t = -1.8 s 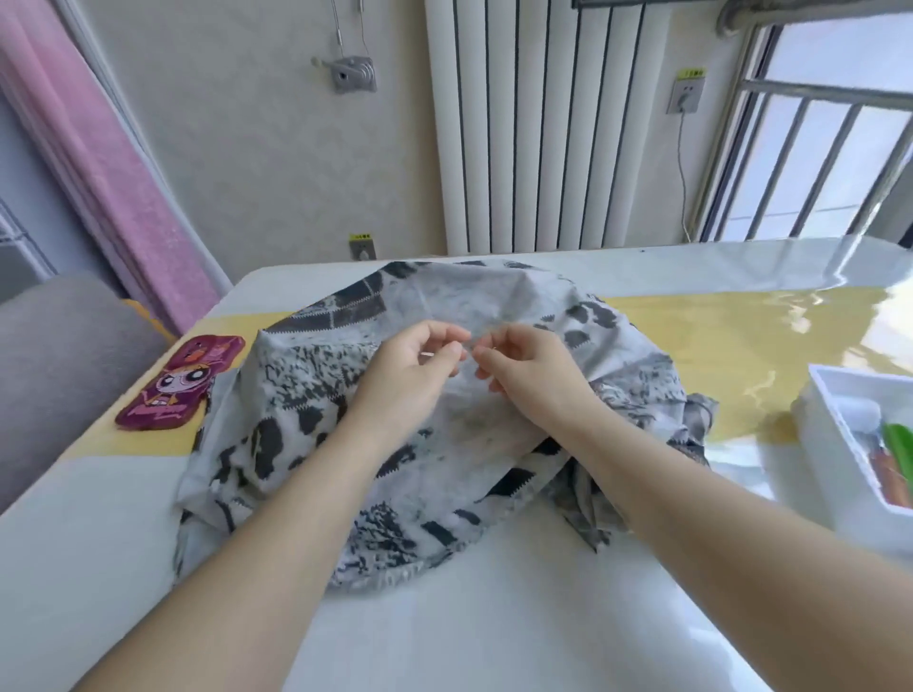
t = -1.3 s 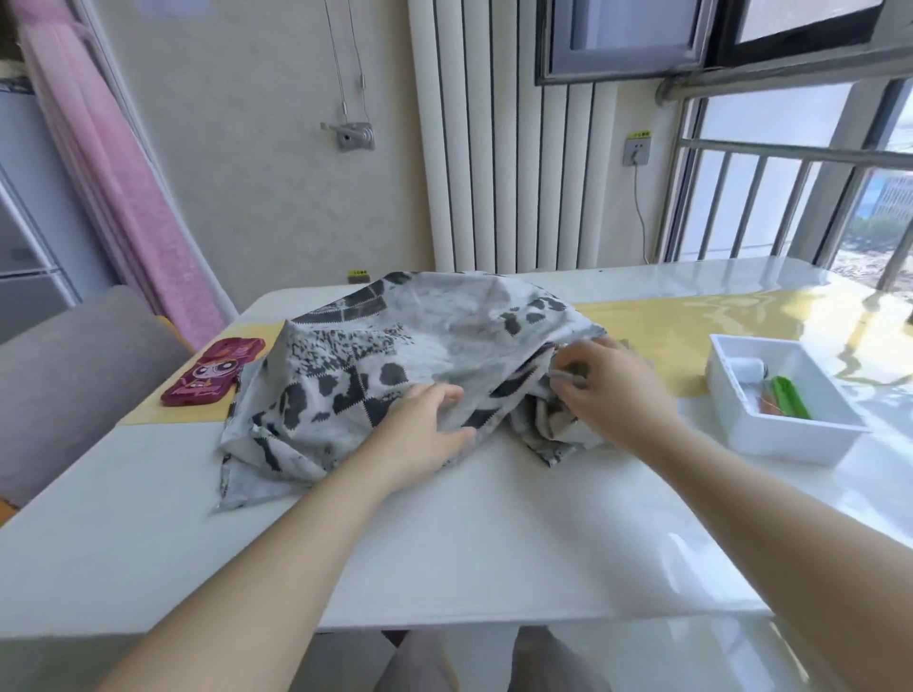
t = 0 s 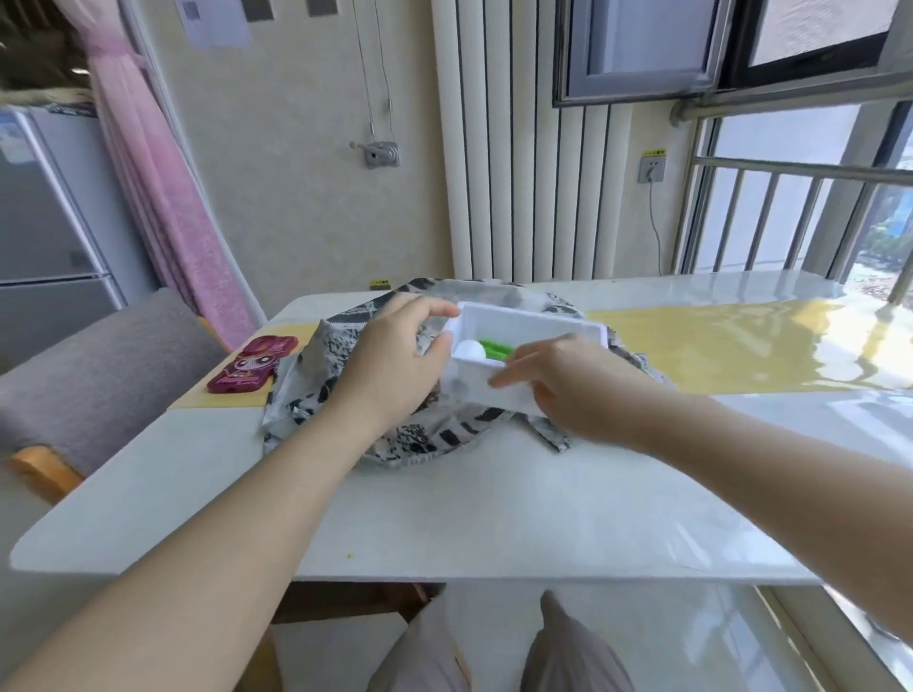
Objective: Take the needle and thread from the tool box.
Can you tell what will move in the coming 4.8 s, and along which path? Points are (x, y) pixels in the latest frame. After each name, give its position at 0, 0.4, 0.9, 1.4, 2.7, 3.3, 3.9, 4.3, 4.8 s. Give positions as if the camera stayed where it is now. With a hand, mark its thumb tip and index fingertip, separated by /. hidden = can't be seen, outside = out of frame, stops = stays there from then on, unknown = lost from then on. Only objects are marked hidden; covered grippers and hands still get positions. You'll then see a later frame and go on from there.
white plastic tool box: (516, 357) (496, 493) (501, 499) (504, 510) stops
white thread spool: (469, 351) (441, 498) (447, 501) (452, 504) (443, 428) hidden hidden hidden (441, 394)
left hand: (445, 327)/(459, 309) (452, 468)/(468, 452) (459, 482)/(472, 453) (461, 501)/(484, 460) (443, 430)/(481, 391) unknown
right hand: (541, 369)/(481, 371) (524, 513)/(463, 532) (520, 462)/(500, 458) (520, 489)/(507, 477) (490, 462)/(518, 457) unknown

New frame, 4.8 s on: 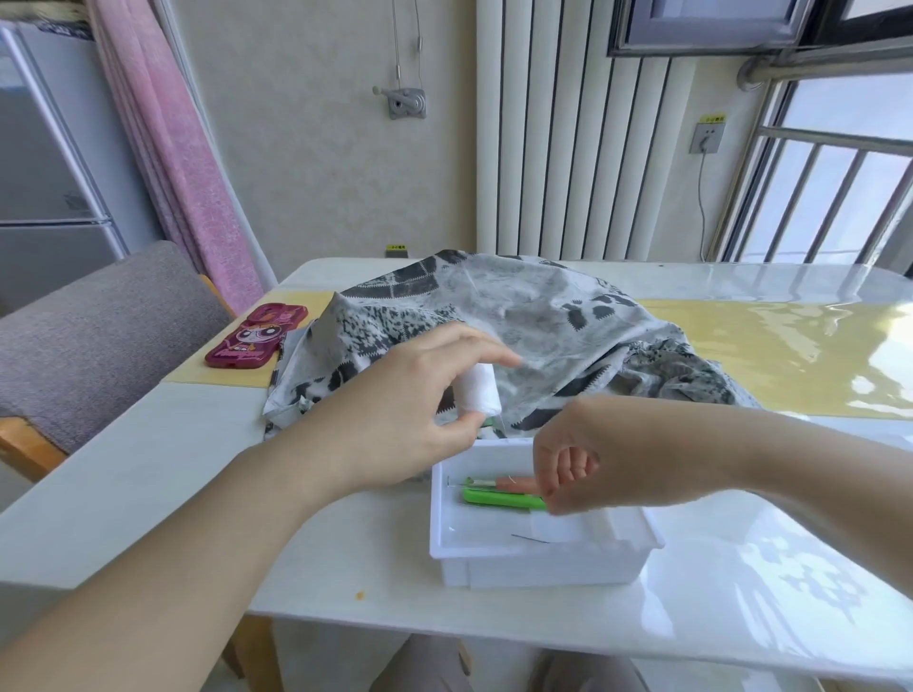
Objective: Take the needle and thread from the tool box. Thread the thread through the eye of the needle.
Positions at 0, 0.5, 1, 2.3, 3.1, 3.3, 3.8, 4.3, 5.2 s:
white plastic tool box: (539, 524) (523, 495) (740, 349) (903, 436) stops
white thread spool: (476, 391) (513, 428) (730, 362) (539, 450) (553, 444) (578, 461) (592, 450) (618, 483) (618, 483)
sewing needle: hidden hidden hidden (558, 507) (595, 526) stops
left hand: (481, 408)/(531, 361) (499, 409)/(546, 360) (662, 353)/(701, 305) (515, 440)/(546, 395) (544, 441)/(560, 397) (575, 456)/(592, 435) (591, 453)/(587, 406) (603, 467)/(606, 470) (611, 439)/(618, 445)
right hand: (537, 505)/(542, 510) (569, 499)/(569, 519) (808, 339)/(792, 356) (560, 518)/(554, 498) (577, 439)/(589, 447) (599, 419)/(611, 425) (635, 325)/(643, 334) (611, 383)/(630, 394) (601, 404)/(641, 437)

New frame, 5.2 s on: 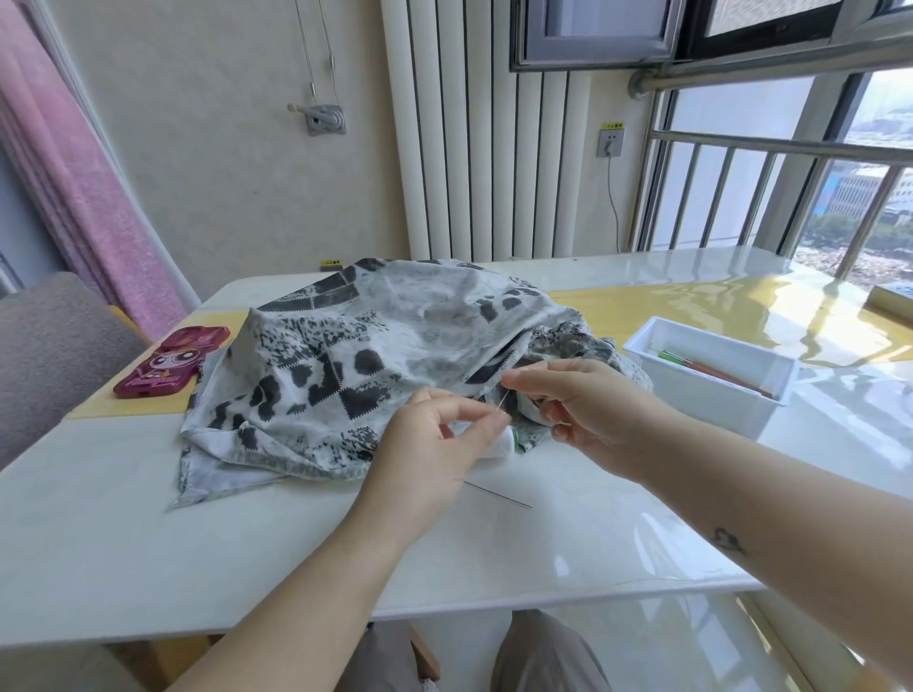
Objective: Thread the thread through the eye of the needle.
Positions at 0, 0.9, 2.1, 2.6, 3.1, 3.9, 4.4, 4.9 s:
sewing needle: (498, 494) (498, 494) (485, 473) (442, 366) (449, 356) (470, 374) (447, 370) (463, 384)
left hand: (505, 413)/(510, 417) (489, 417)/(483, 416) (506, 451)/(507, 457) (444, 359)/(429, 355) (440, 353)/(434, 352) (477, 378)/(484, 380) (452, 359)/(458, 342) (481, 362)/(488, 359)
right hand: (496, 383)/(524, 405) (494, 432)/(507, 436) (552, 376)/(566, 390) (487, 381)/(500, 389) (476, 358)/(483, 363) (472, 370)/(486, 385) (477, 369)/(484, 384) (473, 381)/(477, 399)

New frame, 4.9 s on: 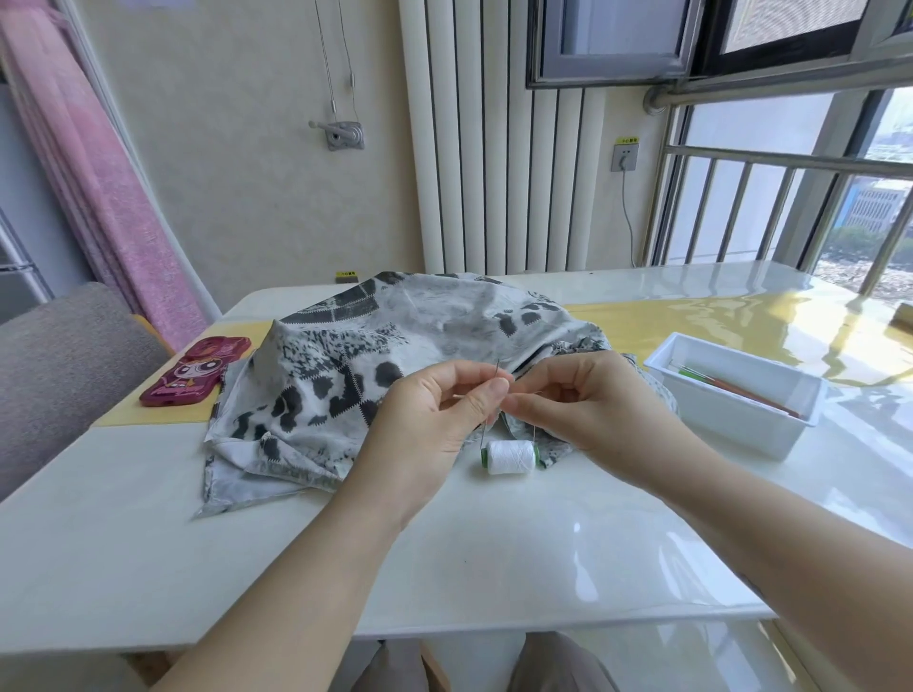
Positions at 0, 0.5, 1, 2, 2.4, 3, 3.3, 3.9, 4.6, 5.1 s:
sewing needle: (492, 401) (493, 399) (481, 402) (501, 421) (502, 424) (502, 426) stops
left hand: (508, 378)/(515, 376) (501, 363)/(504, 370) (496, 374)/(502, 380) (517, 411)/(531, 396) stops
right hand: (500, 397)/(503, 415) (503, 382)/(504, 396) (501, 359)/(509, 370) (514, 396)/(505, 395) (517, 395)/(508, 397) (514, 395)/(505, 397) (510, 396)/(502, 398) stops

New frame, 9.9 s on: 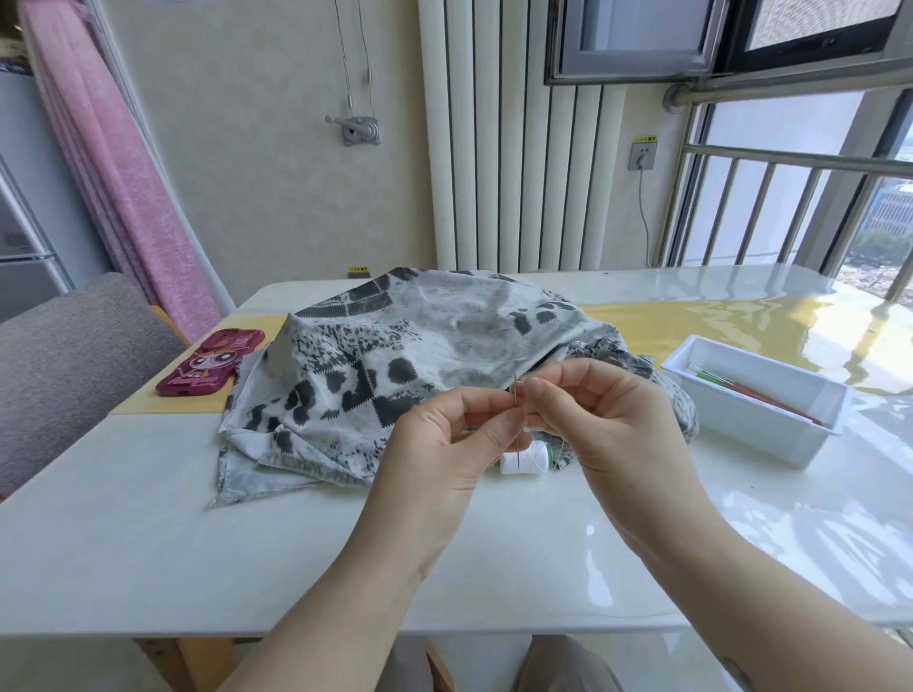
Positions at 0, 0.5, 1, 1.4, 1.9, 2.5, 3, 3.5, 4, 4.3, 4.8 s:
white thread spool: (524, 458) (524, 458) (524, 458) (524, 458) (524, 458) (524, 458) (524, 458) (524, 458) (406, 484) (523, 465) (568, 446)
sewing needle: (518, 421) (519, 422) (520, 425) (529, 409) (531, 405) (535, 400) (527, 391) (425, 374) (389, 418) (442, 396) (402, 388)
left hand: (528, 412)/(537, 405) (532, 414)/(535, 401) (539, 412)/(540, 405) (540, 407)/(552, 403) (542, 403)/(547, 400) (536, 399)/(541, 392) (507, 391)/(510, 389) (428, 380)/(435, 385) (399, 422)/(400, 426) (451, 396)/(449, 398) (399, 390)/(403, 392)
right hand: (519, 383)/(522, 397) (521, 385)/(524, 396) (520, 391)/(524, 401) (533, 394)/(524, 392) (541, 395)/(524, 388) (546, 396)/(532, 389) (570, 380)/(563, 379) (452, 514)/(455, 523) (404, 512)/(404, 520) (507, 494)/(505, 503) (538, 457)/(549, 473)

